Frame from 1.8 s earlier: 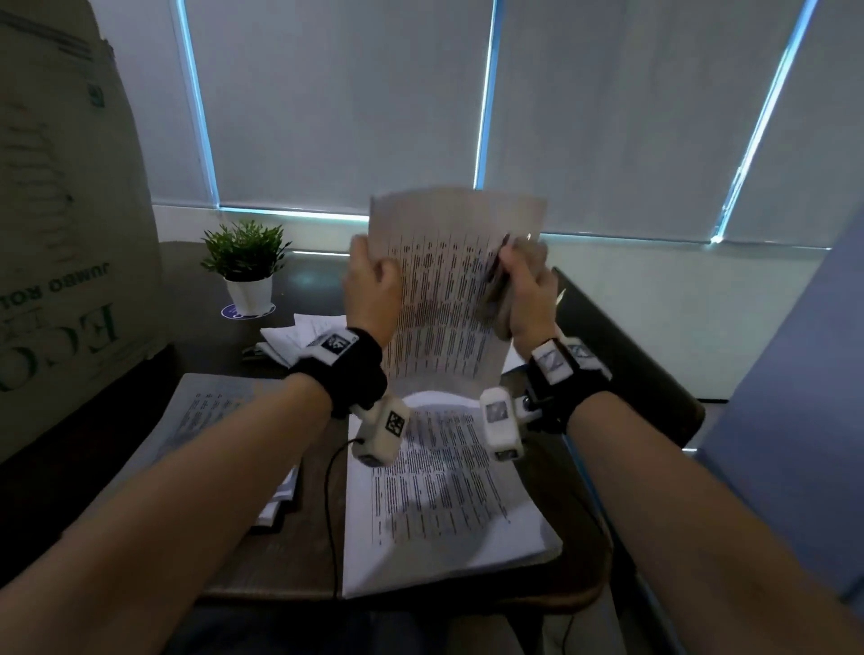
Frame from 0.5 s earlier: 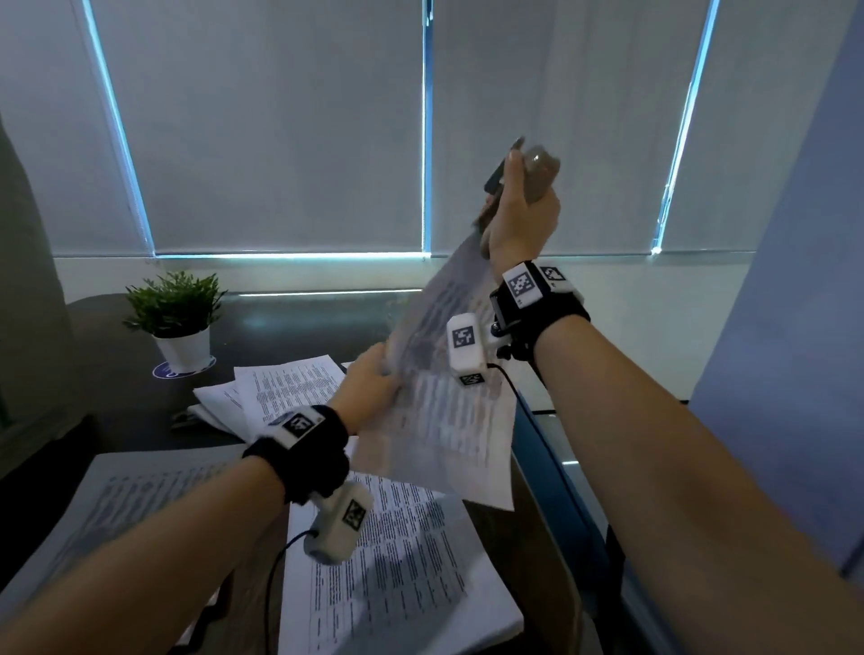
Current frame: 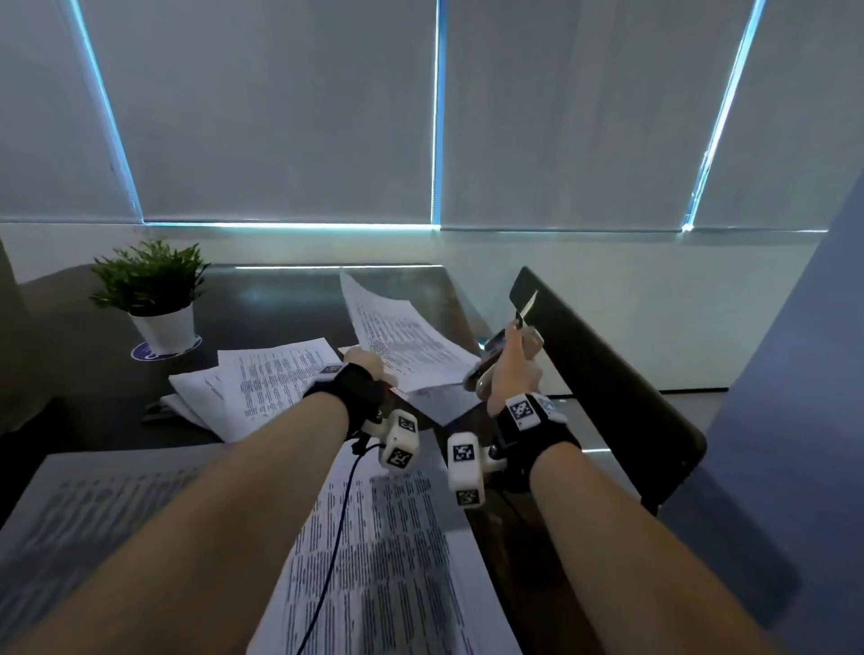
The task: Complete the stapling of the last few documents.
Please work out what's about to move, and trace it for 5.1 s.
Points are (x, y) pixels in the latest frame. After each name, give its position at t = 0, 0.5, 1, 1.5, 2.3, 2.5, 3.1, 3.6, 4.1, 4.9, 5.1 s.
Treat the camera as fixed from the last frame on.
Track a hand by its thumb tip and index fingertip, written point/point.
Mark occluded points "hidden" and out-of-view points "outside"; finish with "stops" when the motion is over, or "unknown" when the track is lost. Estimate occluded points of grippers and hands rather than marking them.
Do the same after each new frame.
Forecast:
grey stapler: (502, 359) (454, 384) (383, 462) (390, 456) (502, 260) (563, 125) (547, 124) (543, 216) (477, 344) (385, 446) (397, 448)
printed paper set: (405, 338) (427, 373) (427, 373) (427, 373) (427, 373) (427, 373) (427, 373) (427, 373) (427, 373) hidden hidden
printed paper set: (385, 554) (385, 554) (385, 554) (372, 584) (391, 364) (418, 393) (460, 434) (449, 394) (418, 366) (400, 382) (400, 382)
left hand: (379, 367)/(381, 361) (370, 382)/(370, 379) (306, 504)/(297, 494) (307, 477)/(312, 476) (310, 307)/(324, 297) (361, 297)/(371, 298) (421, 310)/(437, 299) (383, 399)/(383, 407) (392, 374)/(386, 384) (314, 494)/(293, 488) (309, 499)/(267, 474)
right hand: (507, 324)/(495, 347) (450, 358)/(443, 383) (379, 434)/(376, 449) (377, 428)/(378, 445) (462, 244)/(495, 244) (542, 78)/(557, 95) (522, 78)/(510, 137) (537, 188)/(525, 214) (482, 327)/(479, 333) (379, 431)/(374, 440) (388, 430)/(385, 436)

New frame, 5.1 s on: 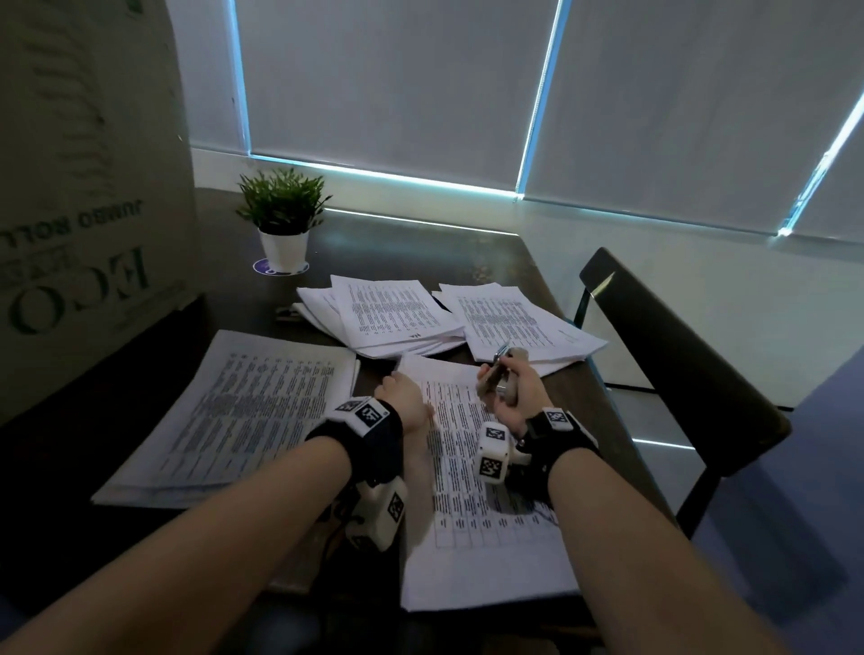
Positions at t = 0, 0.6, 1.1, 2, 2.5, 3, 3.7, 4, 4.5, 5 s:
grey stapler: (502, 377) (502, 375) (510, 366) (537, 195) (654, 207) (552, 363) (544, 362) (542, 362) (532, 366) (590, 276)
printed paper set: (475, 483) (472, 487) (470, 468) (520, 356) (508, 282) (524, 302) (534, 332) (534, 332) (534, 332) hidden
printed paper set: hidden hidden hidden (497, 477) (497, 477) (497, 477) (497, 477) (487, 486) (488, 467) (538, 310)
left hand: (429, 402)/(391, 377) (431, 408)/(414, 359) (430, 358)/(431, 376) (509, 315)/(508, 330) (452, 324)/(460, 328) (477, 303)/(474, 299) (426, 404)/(419, 406) (427, 403)/(408, 383) (432, 384)/(424, 375) (440, 237)/(445, 231)
right hand: (497, 360)/(493, 365) (498, 356)/(493, 360) (509, 340)/(496, 356) (536, 167)/(514, 228) (666, 172)/(622, 198) (575, 339)/(537, 353) (544, 341)/(534, 361) (540, 343)/(530, 361) (528, 346)/(516, 360) (576, 258)/(557, 279)

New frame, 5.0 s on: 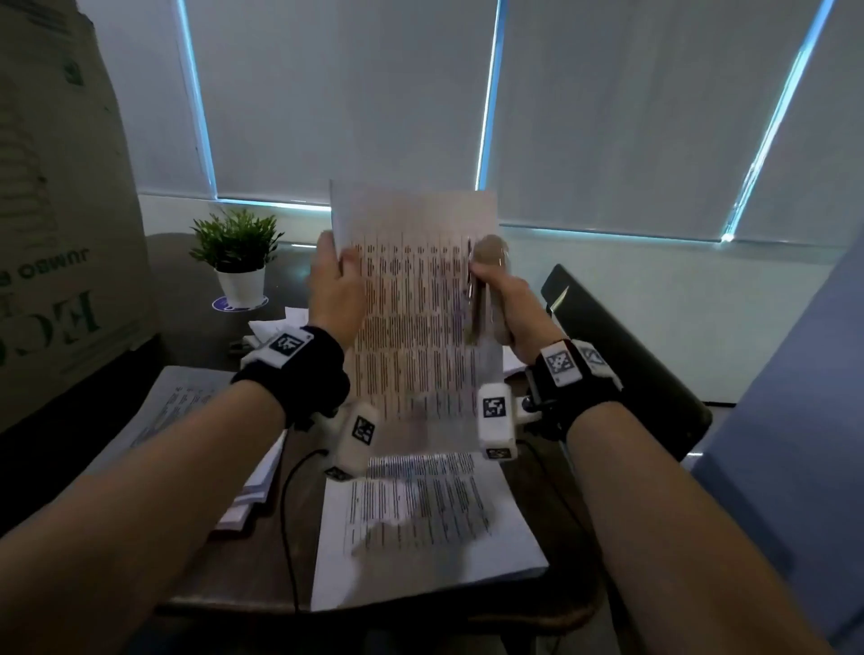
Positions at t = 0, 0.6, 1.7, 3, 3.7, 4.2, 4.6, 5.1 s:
grey stapler: (485, 285) (635, 80) (588, 157) (450, 366) (415, 369) (387, 379) (394, 380) (394, 381)
printed paper set: (416, 317) (468, 301) (466, 331) (435, 338) stops
printed paper set: (419, 520) (419, 520) (419, 520) (419, 520) (428, 498) stops
left hand: (345, 260)/(353, 253) (420, 215)/(417, 237) (422, 313)/(424, 314) (373, 420)/(335, 386) (358, 423)/(356, 368) (356, 425)/(354, 369) (357, 423)/(351, 370) (359, 422)/(357, 367)
right hand: (470, 270)/(457, 290) (606, 48)/(604, 79) (576, 129)/(561, 157) (443, 350)/(439, 367) (405, 365)/(404, 368) (380, 380)/(376, 388) (384, 379)/(375, 376) (380, 377)/(378, 380)

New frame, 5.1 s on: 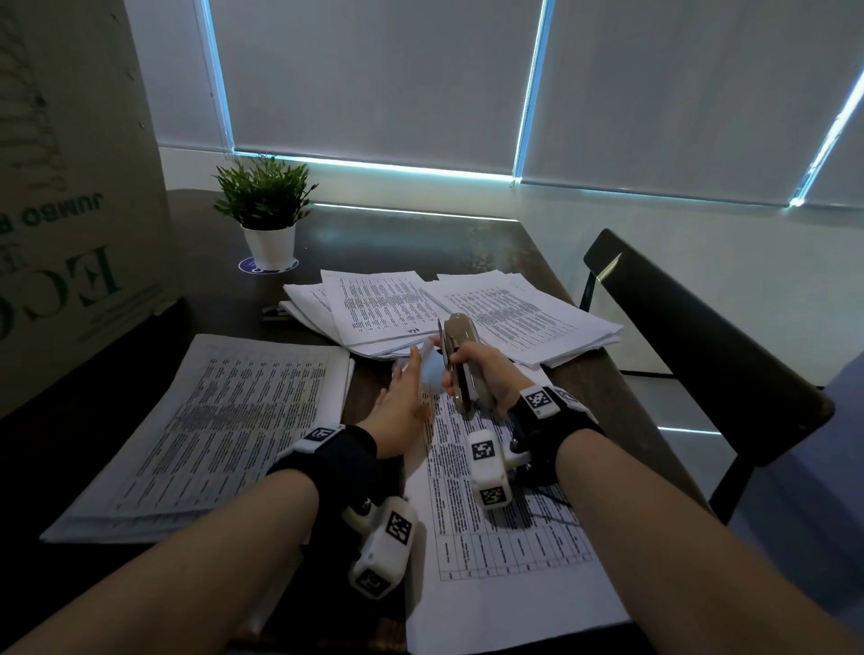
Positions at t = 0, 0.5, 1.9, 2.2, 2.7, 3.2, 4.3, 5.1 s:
grey stapler: (463, 361) (462, 361) outside outside (772, 51) (581, 287) (500, 355) (505, 356)
printed paper set: (499, 502) (500, 505) (583, 239) (649, 276) (593, 272) (528, 303) stops
printed paper set: hidden hidden (478, 474) (478, 474) (478, 474) (478, 474) (487, 508) (485, 491)
left hand: (424, 407)/(419, 344) (424, 406)/(420, 344) (530, 156)/(529, 183) (612, 158)/(609, 182) (523, 233)/(520, 235) (484, 287)/(486, 281) (423, 404)/(395, 368) (432, 373)/(423, 365)
right hand: (450, 356)/(440, 359) (451, 356)/(438, 361) outside outside outside/(722, 52) (585, 258)/(568, 284) (501, 327)/(480, 348) (507, 324)/(485, 345)

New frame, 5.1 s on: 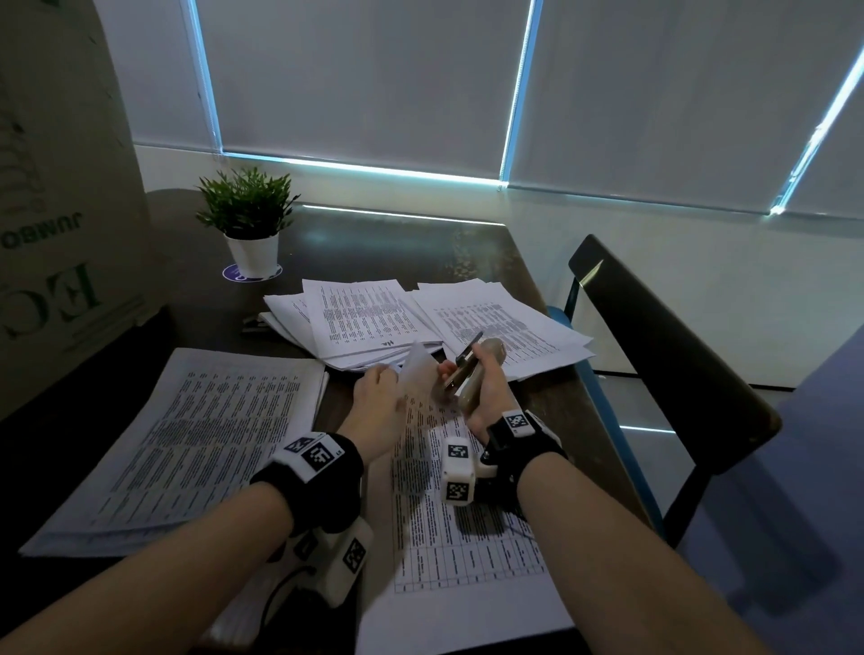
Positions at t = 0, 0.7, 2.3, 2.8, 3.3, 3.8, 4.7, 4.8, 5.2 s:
grey stapler: (471, 373) (575, 279) (632, 219) (530, 332) (497, 374) (495, 376) (486, 376) stops
printed paper set: (452, 500) (498, 293) (518, 292) (494, 318) stops
left hand: (400, 390)/(393, 380) (412, 243)/(415, 232) (464, 311)/(464, 322) (425, 334)/(428, 330) (406, 414)/(371, 402) (406, 430)/(397, 396) (420, 437)/(401, 378) (419, 436)/(397, 379) (418, 423)/(405, 390)
right hand: (474, 342)/(453, 361) (556, 255)/(545, 268) (628, 183)/(618, 207) (546, 304)/(524, 327) (509, 343)/(484, 363) (506, 346)/(482, 362) (490, 345)/(470, 364) stops

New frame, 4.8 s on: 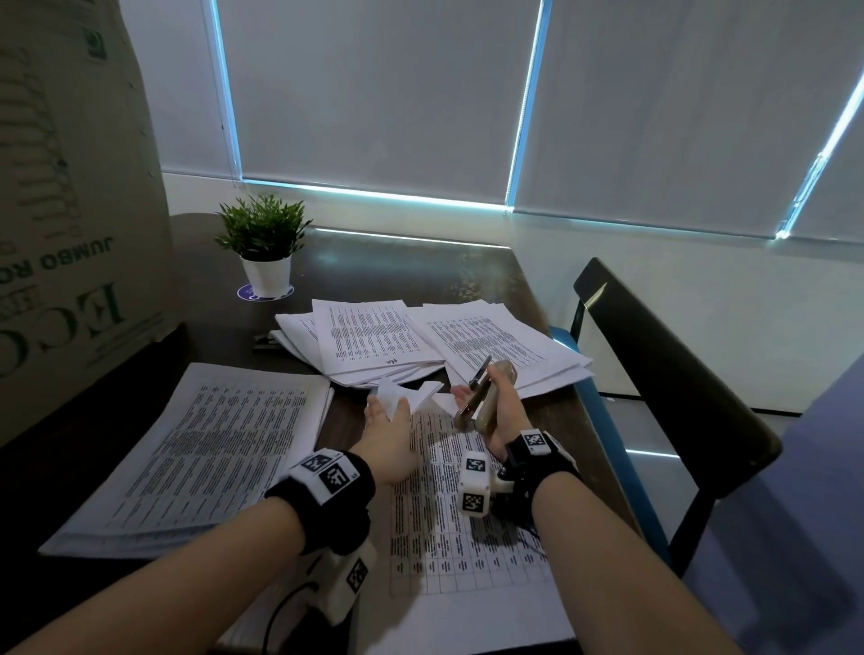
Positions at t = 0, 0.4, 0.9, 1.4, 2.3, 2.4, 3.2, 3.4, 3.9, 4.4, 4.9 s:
grey stapler: (485, 396) (484, 394) (522, 363) (545, 349) (689, 90) (685, 90) (647, 158) (593, 241) (496, 351) (462, 405) (477, 405)
printed paper set: (452, 517) (453, 518) (444, 448) (477, 320) (575, 357) (575, 356) (548, 350) (510, 310) (480, 341) stops
left hand: (416, 452)/(397, 396) (416, 439)/(405, 407) (385, 369)/(394, 365) (411, 319)/(421, 308) (530, 263)/(536, 276) (533, 264)/(541, 277) (499, 320)/(499, 331) (470, 316)/(472, 323) (447, 323)/(444, 334) (404, 455)/(367, 427) (401, 454)/(368, 420)
right hand: (487, 365)/(469, 382) (488, 365)/(469, 382) (504, 339)/(495, 366) (525, 319)/(527, 335) (672, 49)/(651, 93) (668, 51)/(647, 99) (635, 120)/(621, 150) (589, 217)/(582, 238) (493, 330)/(489, 338) (460, 381)/(452, 392) (482, 377)/(464, 386)

